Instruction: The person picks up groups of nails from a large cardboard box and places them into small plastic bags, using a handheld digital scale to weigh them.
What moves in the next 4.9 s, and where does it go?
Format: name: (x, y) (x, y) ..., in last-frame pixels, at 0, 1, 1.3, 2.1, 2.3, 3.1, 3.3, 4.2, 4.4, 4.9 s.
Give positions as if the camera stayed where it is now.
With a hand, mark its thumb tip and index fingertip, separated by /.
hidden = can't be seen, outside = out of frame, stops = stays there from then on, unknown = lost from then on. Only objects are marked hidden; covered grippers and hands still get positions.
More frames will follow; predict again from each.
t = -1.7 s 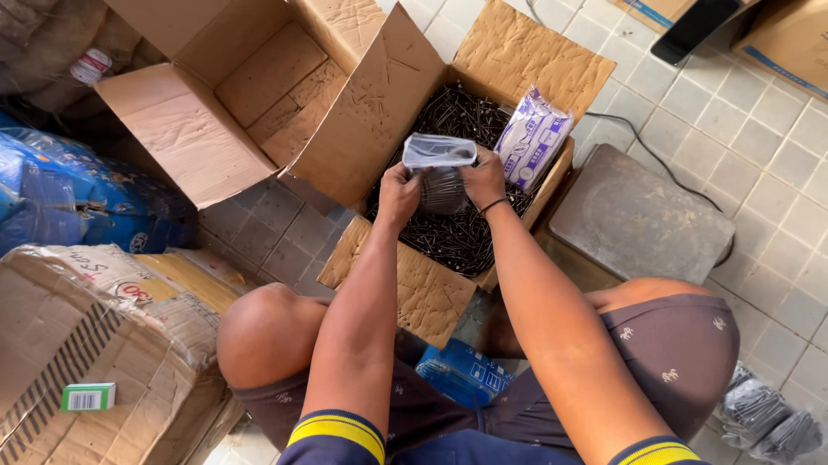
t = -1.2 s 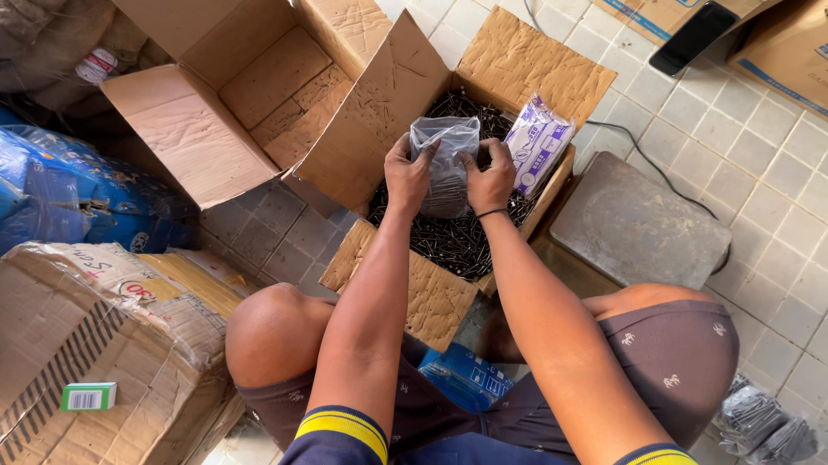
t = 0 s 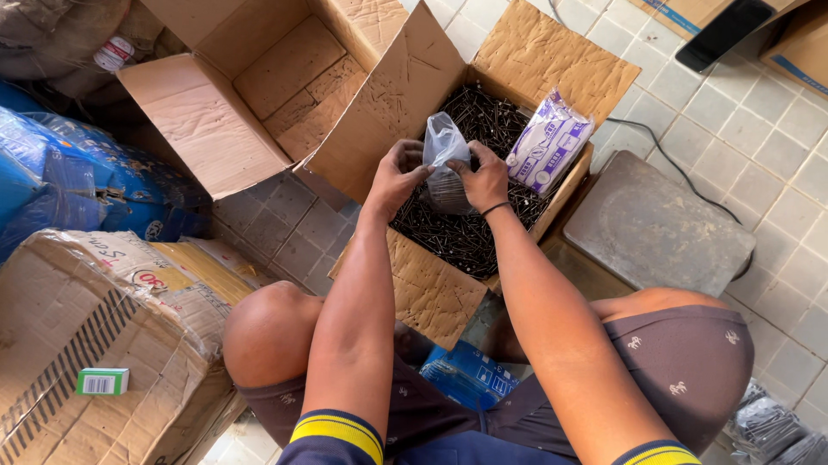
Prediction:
small clear plastic bag of nails: (448, 168) (460, 182) (459, 186) (456, 183) (456, 187) (461, 192) (458, 191) (465, 193) (466, 193) (458, 194)
left hand: (445, 166)/(436, 140) (460, 173)/(458, 155) (454, 168)/(460, 157) (462, 186)/(464, 160) (455, 180)/(466, 154) (457, 172)/(464, 165) (456, 177)/(463, 167) (460, 176)/(456, 177) (462, 175)/(459, 180) (466, 182)/(463, 172)
right hand: (433, 154)/(455, 150) (449, 155)/(455, 163) (461, 162)/(453, 162) (462, 163)/(457, 167) (459, 166)/(456, 170) (460, 177)/(453, 167) (458, 175)/(455, 167) (456, 179)/(456, 172) (454, 179)/(454, 174) (458, 168)/(451, 169)

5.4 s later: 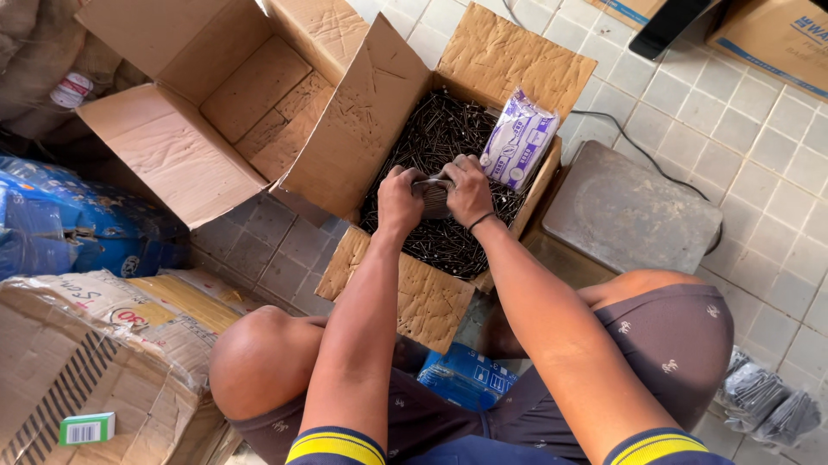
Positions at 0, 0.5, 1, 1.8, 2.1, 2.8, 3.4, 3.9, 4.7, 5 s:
metal stapler with orange tips: hidden hidden hidden hidden hidden (460, 119) (461, 149) (453, 157) stops
left hand: (428, 181)/(431, 177) (430, 183)/(431, 179) (431, 183)/(433, 176) (439, 196)/(435, 190) (433, 179)/(433, 171) (430, 169)/(430, 163) (433, 180)/(432, 156) (435, 175)/(445, 158) (434, 172)/(438, 162) (437, 172)/(439, 164)
right hand: (428, 173)/(433, 176) (485, 113)/(493, 113) (506, 99)/(509, 107) (497, 106)/(491, 110) (495, 109)/(491, 110) (463, 112)/(468, 104) (453, 156)/(467, 135) (447, 168)/(449, 150) (432, 180)/(437, 161) (430, 179)/(436, 158)

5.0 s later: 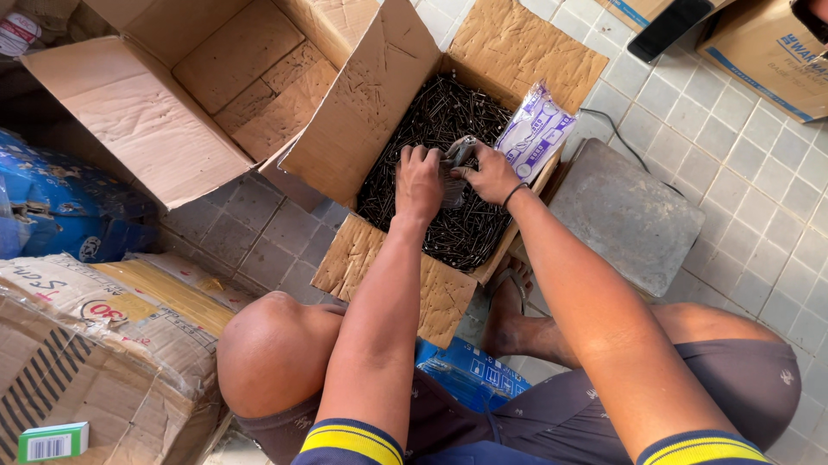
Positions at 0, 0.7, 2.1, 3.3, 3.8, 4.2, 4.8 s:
metal stapler with orange tips: (461, 152) (457, 147) (466, 152) (457, 149) (460, 144) (456, 132) (407, 131)
left hand: (444, 166)/(446, 158) (440, 167)/(441, 159) (445, 165)/(445, 159) (449, 163)/(446, 161) (449, 167)/(445, 159) (452, 153)/(444, 145) (424, 143)/(415, 132)
right hand: (438, 173)/(445, 152) (434, 162)/(443, 154) (450, 165)/(453, 170) (444, 156)/(446, 153) (453, 147)/(452, 152) (447, 138)/(447, 122) (392, 139)/(401, 114)

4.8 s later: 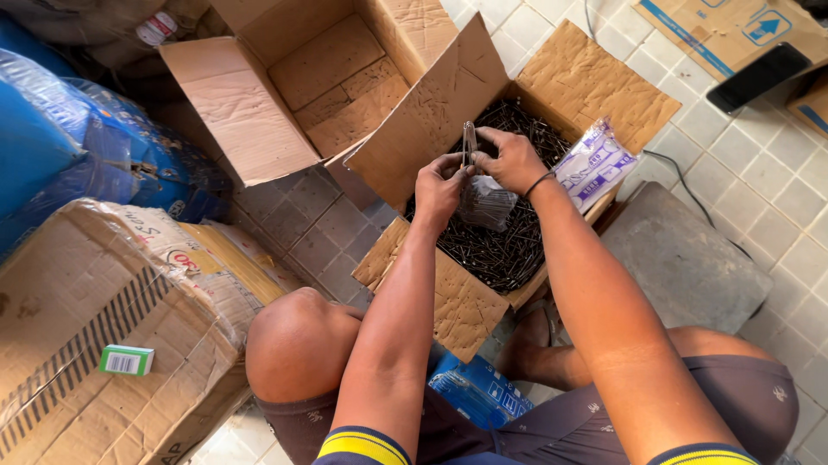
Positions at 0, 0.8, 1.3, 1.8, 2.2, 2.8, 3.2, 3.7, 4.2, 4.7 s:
metal stapler with orange tips: (468, 147) (446, 111) (411, 125) (311, 213) (315, 223) (363, 239) (374, 243) (365, 246) (361, 242) (357, 252)
left hand: (482, 160)/(475, 150) (437, 146)/(437, 138) (398, 115)/(406, 102) (264, 179)/(306, 177) (265, 182)/(320, 191) (348, 193)/(385, 183) (363, 192)/(393, 197) (344, 197)/(377, 213) (340, 193)/(373, 207) (341, 202)/(373, 211)
right hand: (452, 153)/(465, 131) (472, 127)/(452, 100) (441, 164)/(434, 146) (327, 282)/(324, 255) (372, 286)/(321, 276) (356, 221)/(334, 181) (367, 215)/(353, 198) (363, 220)/(353, 217) (364, 234)/(353, 235) (350, 241)/(356, 247)

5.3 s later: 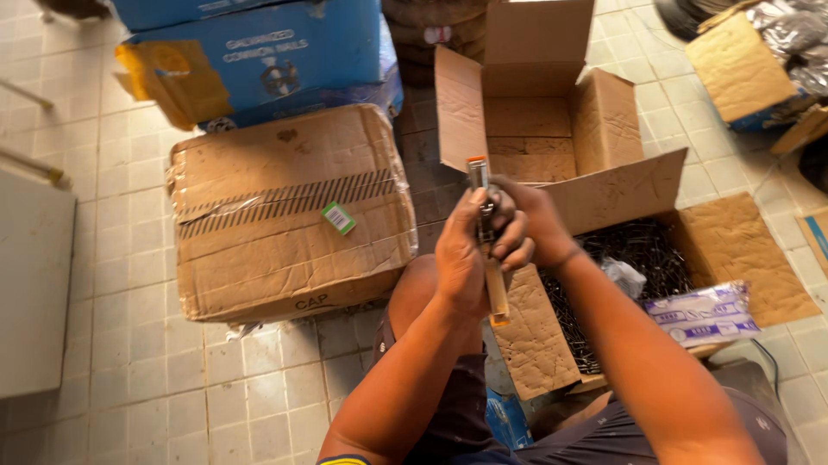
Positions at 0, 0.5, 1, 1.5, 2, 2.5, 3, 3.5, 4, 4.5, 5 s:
metal stapler with orange tips: (488, 239) (344, 266) (536, 239) (596, 268) (581, 260) (576, 260) (563, 255) (561, 251) stops
small green and white staple box: (339, 218) (334, 214) (567, 191) (651, 234) (624, 224) (623, 225) (616, 222) (620, 223) (605, 222) stops
left hand: (484, 197)/(494, 211) (330, 235)/(339, 246) (549, 202)/(541, 213) (615, 238)/(621, 238) (593, 230)/(602, 226) (589, 232)/(600, 226) (579, 226)/(589, 224) (571, 224)/(587, 212) (561, 225)/(574, 216) (562, 216)/(566, 224) (562, 217)/(567, 224)
right hand: (495, 204)/(486, 185) (354, 221)/(326, 202) (573, 199)/(580, 184) (646, 251)/(646, 235) (619, 246)/(619, 230) (618, 236)/(618, 228) (622, 238)/(627, 234) (637, 236)/(637, 230) (616, 239)/(619, 234) (619, 234)/(623, 230) (604, 240)/(607, 234)

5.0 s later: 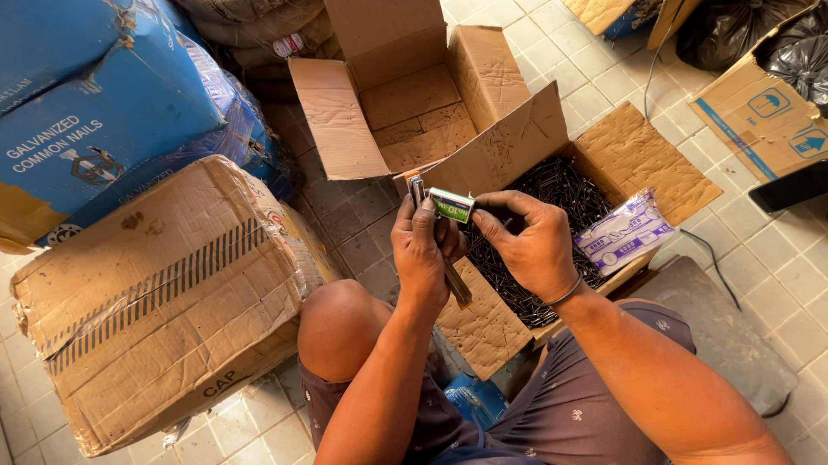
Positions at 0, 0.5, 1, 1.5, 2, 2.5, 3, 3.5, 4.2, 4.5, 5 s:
metal stapler with orange tips: (439, 240) (442, 238) (460, 236) (459, 233) (454, 231) (456, 221) (452, 231) (452, 234) (454, 235) stops
small green and white staple box: (450, 205) (455, 206) (478, 203) (474, 201) (470, 201) (479, 203) (466, 200) (455, 201) (469, 204) stops
left hand: (431, 207)/(439, 212) (436, 208)/(445, 215) (461, 205)/(465, 213) (456, 201)/(462, 210) (452, 200)/(459, 214) (459, 209)/(466, 214) (444, 205)/(459, 219) (438, 205)/(445, 218) (449, 208)/(460, 219) stops
right hand: (474, 217)/(476, 210) (475, 213)/(480, 209) (509, 208)/(506, 210) (513, 196)/(503, 208) (498, 204)/(495, 205) (504, 209)/(503, 209) (494, 203)/(491, 205) (482, 205)/(478, 201) (491, 216)/(494, 218) (485, 217)/(489, 196) (494, 214)/(494, 201)

